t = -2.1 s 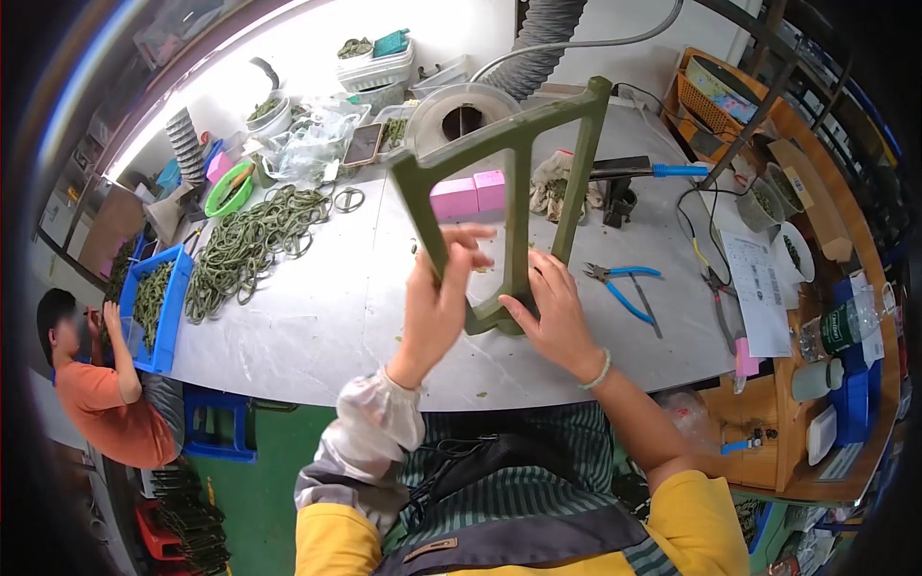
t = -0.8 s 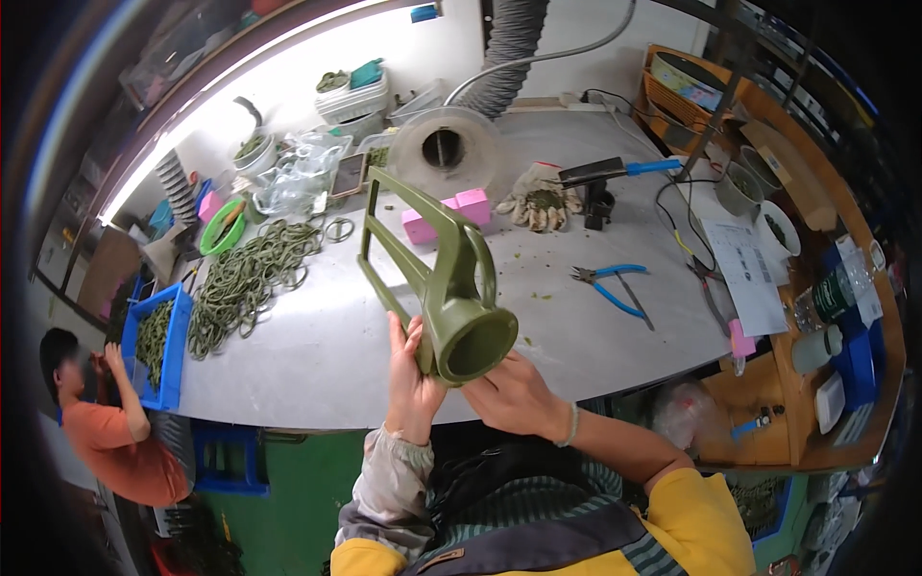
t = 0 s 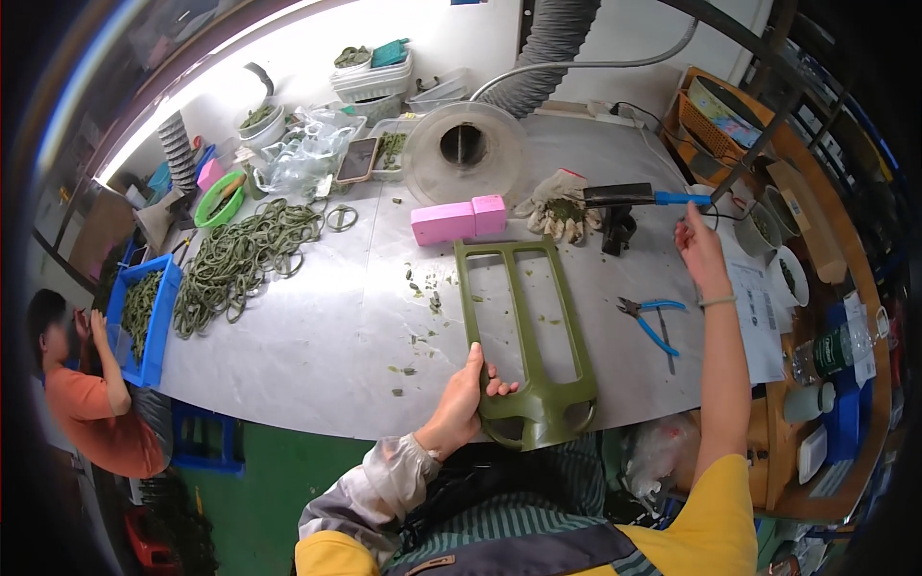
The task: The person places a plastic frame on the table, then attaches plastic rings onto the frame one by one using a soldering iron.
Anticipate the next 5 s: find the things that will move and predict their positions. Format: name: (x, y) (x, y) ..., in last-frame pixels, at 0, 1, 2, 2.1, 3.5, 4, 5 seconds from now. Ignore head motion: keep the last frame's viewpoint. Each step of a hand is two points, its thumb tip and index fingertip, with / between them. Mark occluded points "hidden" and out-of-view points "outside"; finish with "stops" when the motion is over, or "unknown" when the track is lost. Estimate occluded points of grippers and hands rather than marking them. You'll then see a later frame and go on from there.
blue-handled soldering iron: (663, 197) (668, 199) (559, 267) (556, 268) (552, 271) (541, 273) (552, 278)
green plastic ring: (341, 217) (341, 217) (446, 251) stops
bunch of green plastic rings: hidden hidden hidden hidden (295, 240) (320, 259) (357, 292)
left hand: (475, 343)/(490, 375) (351, 256)/(352, 244) (442, 257)/(441, 248) (442, 257)/(441, 247) (417, 240)/(411, 229) (301, 281)/(315, 252) (332, 238)/(331, 234)
right hand: (694, 206)/(686, 220) (718, 211)/(711, 208) (619, 283)/(606, 283) (614, 283)/(600, 283) (616, 284)/(603, 284) (623, 284)/(613, 285) (627, 291)/(614, 293)

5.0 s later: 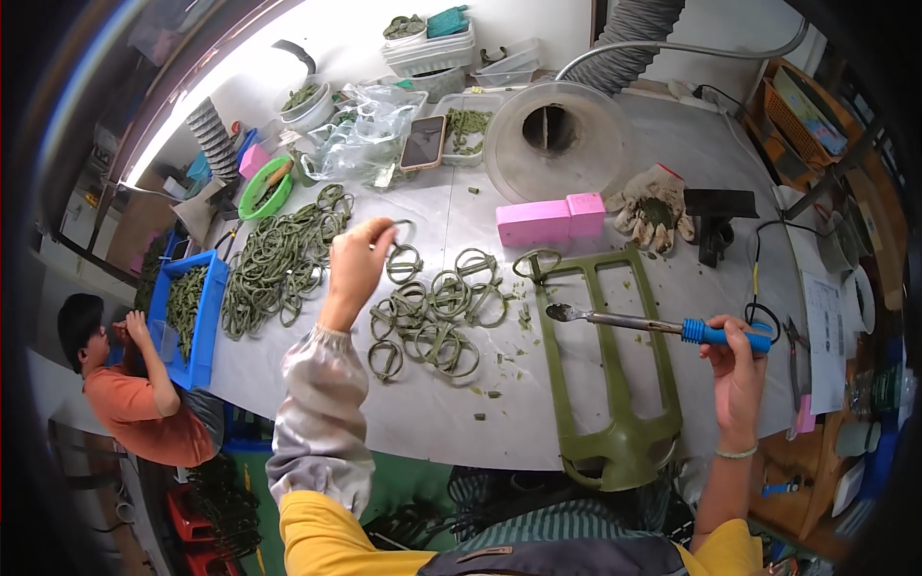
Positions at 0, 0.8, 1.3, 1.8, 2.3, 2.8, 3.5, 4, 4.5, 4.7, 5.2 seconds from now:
blue-handled soldering iron: (678, 330) (643, 306) (640, 306) (662, 311) (665, 328) (665, 328) (646, 318) (647, 317) (677, 340) stops
green plastic ring: (398, 233) (536, 271) stops
green plastic ring: hidden hidden hidden hidden (396, 265) (487, 284) (544, 287) stops
green plastic ring: hidden hidden hidden hidden hidden hidden hidden hidden hidden (423, 341) (467, 336)
left hand: (395, 238)/(393, 232) (535, 276)/(530, 262) (533, 277)/(529, 262) (531, 278)/(528, 263) (386, 260)/(389, 247) (494, 301)/(502, 287) (538, 295)/(533, 278) (538, 294)/(535, 280) (487, 295)/(479, 282) (438, 351)/(423, 338) (471, 341)/(480, 320)
right hand: (732, 325)/(717, 323) (690, 302)/(675, 301) (689, 302)/(672, 300) (709, 306)/(695, 305) (719, 317)/(705, 318) (718, 321)/(704, 319) (693, 314)/(678, 312) (696, 314)/(681, 312) (730, 331)/(717, 331) stops

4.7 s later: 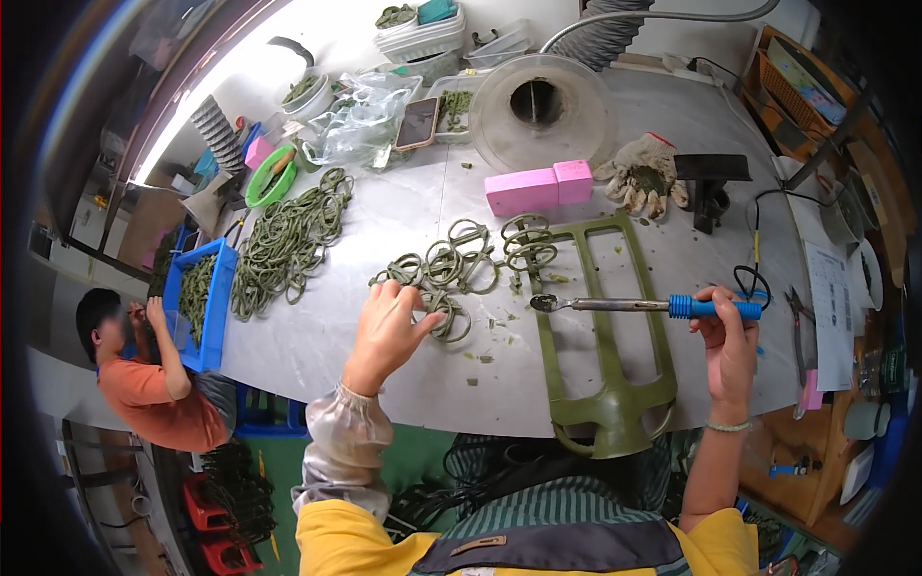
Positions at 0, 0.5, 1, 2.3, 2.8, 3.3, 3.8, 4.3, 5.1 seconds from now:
blue-handled soldering iron: (666, 305) (667, 307) (649, 297) (674, 316) (672, 319) (655, 310) (642, 306) (666, 314) (670, 329)
green plastic ring: (418, 307) (455, 296) (534, 267) stops
green plastic ring: hidden hidden hidden (453, 331) (475, 317) (537, 282) stops
left hand: (434, 318)/(420, 306) (461, 304)/(470, 284) (527, 276)/(525, 258) (478, 288)/(473, 271) (468, 311)/(466, 306) (528, 288)/(528, 274) (526, 285)/(527, 271) (524, 287)/(524, 272) (427, 256)/(423, 257)
right hand: (721, 295)/(708, 296) (723, 299)/(710, 297) (703, 292)/(688, 291) (729, 307)/(718, 304) (728, 311)/(714, 309) (708, 305)/(692, 303) (695, 299)/(678, 298) (721, 305)/(706, 303) (728, 317)/(715, 316)

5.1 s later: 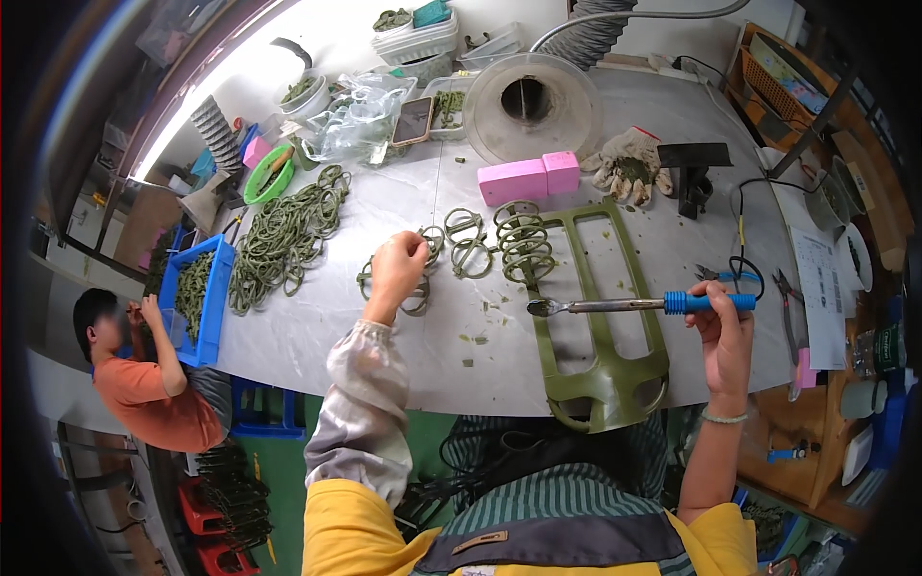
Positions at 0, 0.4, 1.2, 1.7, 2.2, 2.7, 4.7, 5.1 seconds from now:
blue-handled soldering iron: (660, 304) (660, 303) (656, 302) (638, 296) (664, 303) (662, 312) (642, 308) (667, 312)
green plastic ring: hidden (421, 257) (527, 279) (534, 278) stops
green plastic ring: hidden hidden hidden hidden hidden (471, 261) (540, 295) (539, 296)
left hand: (424, 245)/(420, 246) (432, 250)/(424, 241) (518, 289)/(518, 272) (526, 286)/(528, 270) (522, 286)/(525, 270) (468, 261)/(458, 248) (531, 302)/(529, 286) (531, 303)/(529, 286)
right hand: (715, 289)/(702, 290) (716, 289)/(703, 290) (708, 290)/(696, 289) (689, 286)/(674, 287) (717, 291)/(702, 293) (719, 297)/(703, 299) (694, 298)/(678, 300) (719, 299)/(704, 302)

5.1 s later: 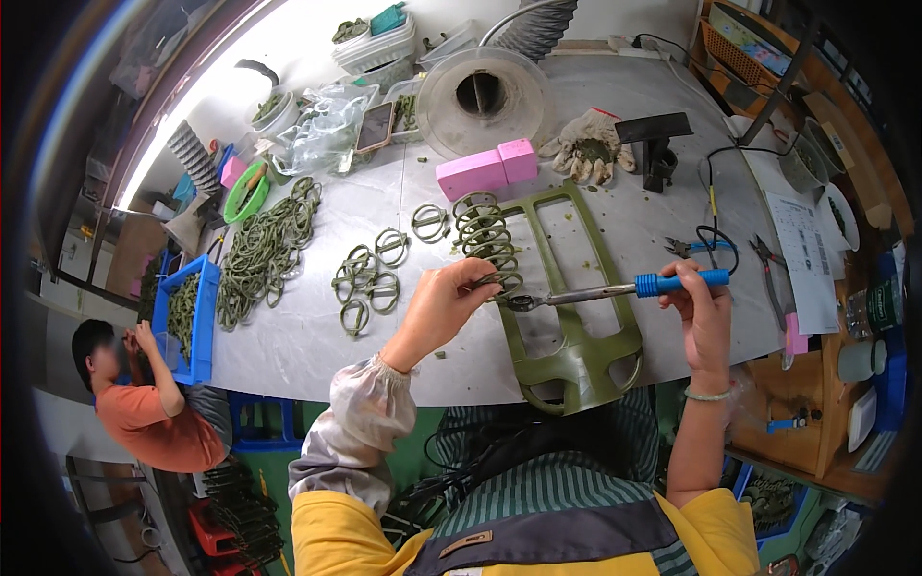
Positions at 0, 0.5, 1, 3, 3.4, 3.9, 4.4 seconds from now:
blue-handled soldering iron: (632, 287) (637, 302) (640, 301) (646, 311) (646, 310) (631, 308) (622, 305)
green plastic ring: (431, 222) (428, 221) (418, 269) (501, 301) stops
green plastic ring: (392, 246) (392, 246) (392, 246) (399, 251) (464, 319) (505, 312) (508, 312)
left hand: (495, 290)/(493, 275) (408, 226)/(411, 217) (408, 283)/(411, 270) (397, 262)/(395, 256) (452, 325)/(453, 318) (499, 321)/(498, 304) (501, 319)/(501, 304)
right hand: (686, 268)/(671, 273) (692, 278)/(679, 285) (696, 278)/(681, 284) (705, 284)/(689, 292) (703, 284)/(687, 292) (685, 285)/(671, 291) (674, 284)/(659, 288)

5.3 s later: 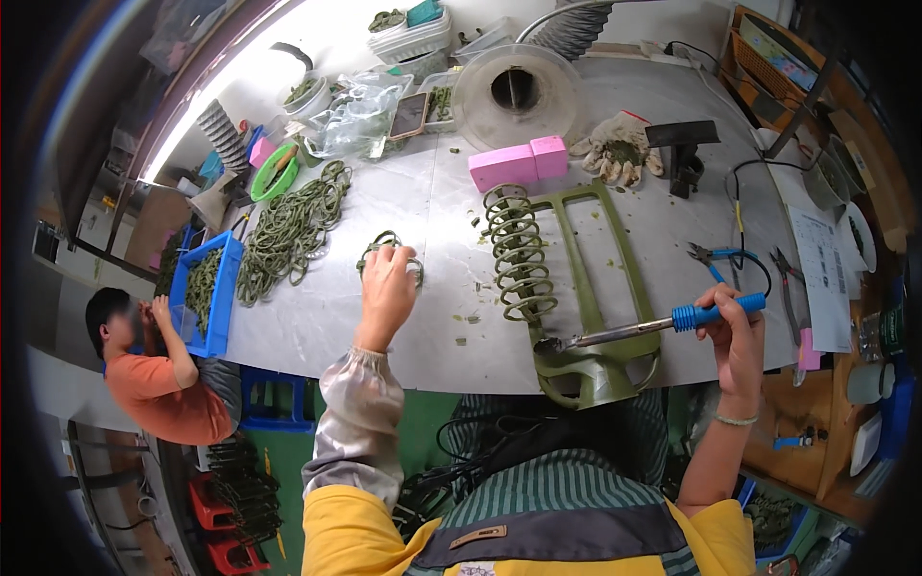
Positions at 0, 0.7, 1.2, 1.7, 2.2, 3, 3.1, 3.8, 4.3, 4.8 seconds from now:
blue-handled soldering iron: (668, 321) (668, 319) (648, 315) (665, 315) (696, 320) (672, 221) (662, 216) (654, 209) (682, 225) (680, 233)
green plastic ring: (403, 269) (512, 326) (533, 320) (535, 318) (532, 327) stops
green plastic ring: (380, 297) (380, 297) (380, 297) (380, 297) (375, 287) (550, 181) (555, 180) (562, 183) stops
left hand: (419, 266)/(416, 261) (509, 336)/(509, 313) (530, 329)/(526, 309) (530, 329)/(526, 310) (398, 279)/(383, 280) (546, 191)/(544, 177) (552, 191)/(550, 177) (557, 193)/(555, 179) (413, 192)/(413, 181) (368, 264)/(369, 243)
right hand: (724, 295)/(711, 301) (723, 294)/(710, 302) (701, 293)/(687, 299) (717, 293)/(705, 299) (753, 294)/(740, 298) (720, 216)/(709, 216) (709, 210)/(697, 209) (697, 203)/(684, 205) (730, 218)/(719, 218) (732, 221)/(718, 225)

